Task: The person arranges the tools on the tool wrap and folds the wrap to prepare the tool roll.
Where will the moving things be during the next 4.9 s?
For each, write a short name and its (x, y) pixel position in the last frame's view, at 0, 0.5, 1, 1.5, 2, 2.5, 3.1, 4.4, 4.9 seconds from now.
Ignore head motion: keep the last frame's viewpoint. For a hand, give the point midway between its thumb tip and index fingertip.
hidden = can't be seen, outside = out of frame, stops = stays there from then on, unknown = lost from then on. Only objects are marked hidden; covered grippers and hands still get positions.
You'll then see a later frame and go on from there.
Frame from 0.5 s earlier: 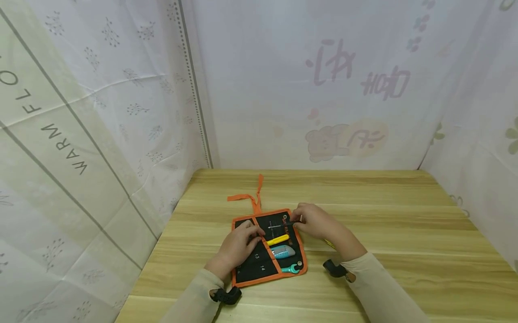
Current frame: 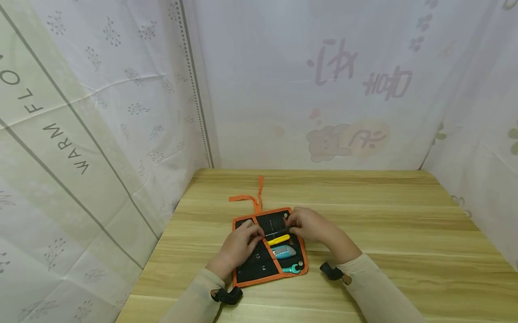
small black screwdriver: (280, 231) (277, 233) (273, 236) (270, 236) (269, 236) hidden hidden (275, 234) (275, 234)
right hand: (282, 232) (278, 232) (271, 235) (268, 236) (263, 237) (259, 239) (262, 238) (285, 233) (303, 233)

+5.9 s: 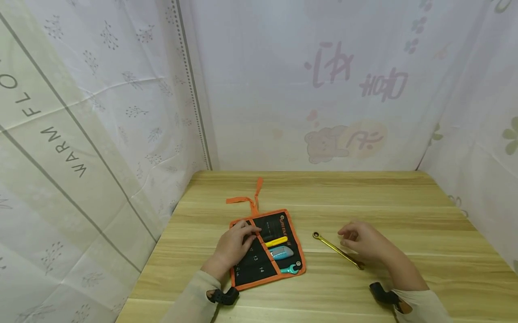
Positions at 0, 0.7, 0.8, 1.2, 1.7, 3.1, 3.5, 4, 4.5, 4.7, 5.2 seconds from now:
gold combination wrench: (338, 250) (338, 250) (338, 250) (338, 250) (338, 248) (336, 245) (337, 243) (334, 241) (328, 236) (325, 234) (312, 229)
right hand: (334, 241) (339, 249) (339, 250) (338, 256) (342, 256) (340, 249) (338, 248) (334, 247) (328, 241) (325, 238) (312, 232)

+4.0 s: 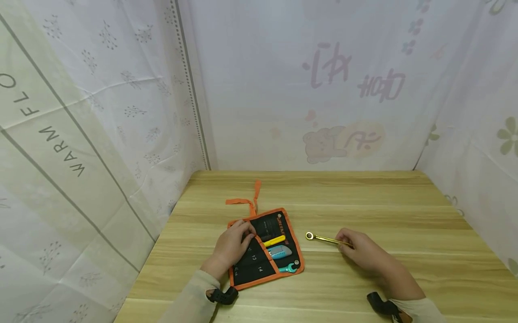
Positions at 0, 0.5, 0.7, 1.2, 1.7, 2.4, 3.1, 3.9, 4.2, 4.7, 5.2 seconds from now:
gold combination wrench: (332, 240) (326, 235) (323, 233) (310, 229) (298, 226) (280, 225) (274, 224) (269, 226) stops
right hand: (332, 246) (326, 240) (323, 237) (310, 232) (297, 228) (280, 225) (272, 223) stops

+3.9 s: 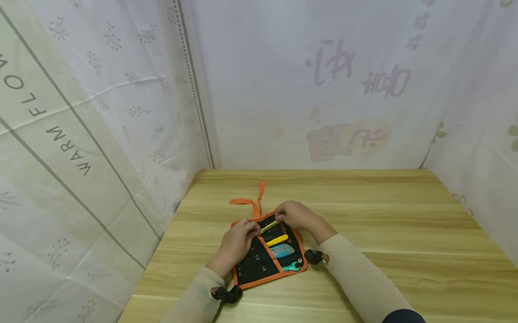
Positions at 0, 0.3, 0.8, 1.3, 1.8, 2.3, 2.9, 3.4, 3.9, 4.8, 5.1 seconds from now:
gold combination wrench: (273, 224) (272, 224) (271, 223) (276, 218) (277, 218) (278, 216) (283, 214) (277, 219) (270, 225) stops

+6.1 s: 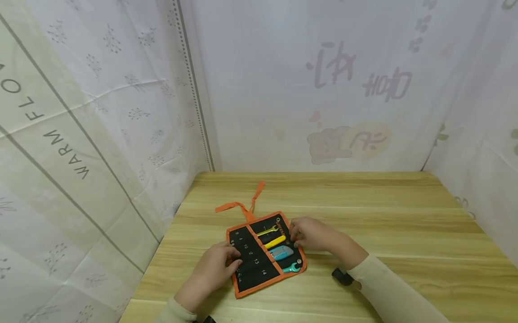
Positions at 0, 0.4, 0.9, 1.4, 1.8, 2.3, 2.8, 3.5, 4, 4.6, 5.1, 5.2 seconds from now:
black tool wrap with orange trim: (266, 255) (271, 253) (283, 248) (295, 246) stops
left hand: (234, 263) (239, 258) (253, 250) (265, 246) (265, 246) (263, 247) (258, 262) (259, 272) (257, 267) (257, 259) (259, 254) (259, 253)
right hand: (286, 247) (294, 252) (309, 253) (321, 253) (323, 254) (323, 257) (322, 270) (321, 275) (321, 273) (323, 264) (323, 261) (322, 260)

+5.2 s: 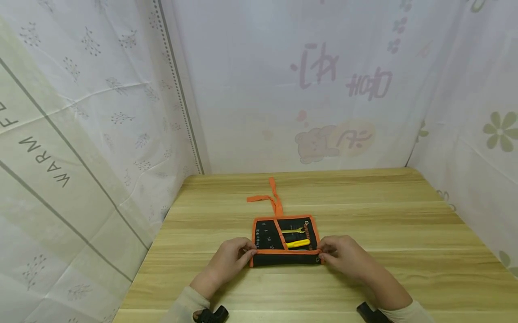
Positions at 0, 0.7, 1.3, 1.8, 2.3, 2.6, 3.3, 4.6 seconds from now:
black tool wrap with orange trim: (286, 242) (285, 242) (286, 242) (285, 242) (285, 243) (285, 245) (286, 254) (287, 254)
left hand: (250, 254) (250, 257) (256, 264) (255, 263) (255, 261) (255, 261) (254, 263) (254, 257)

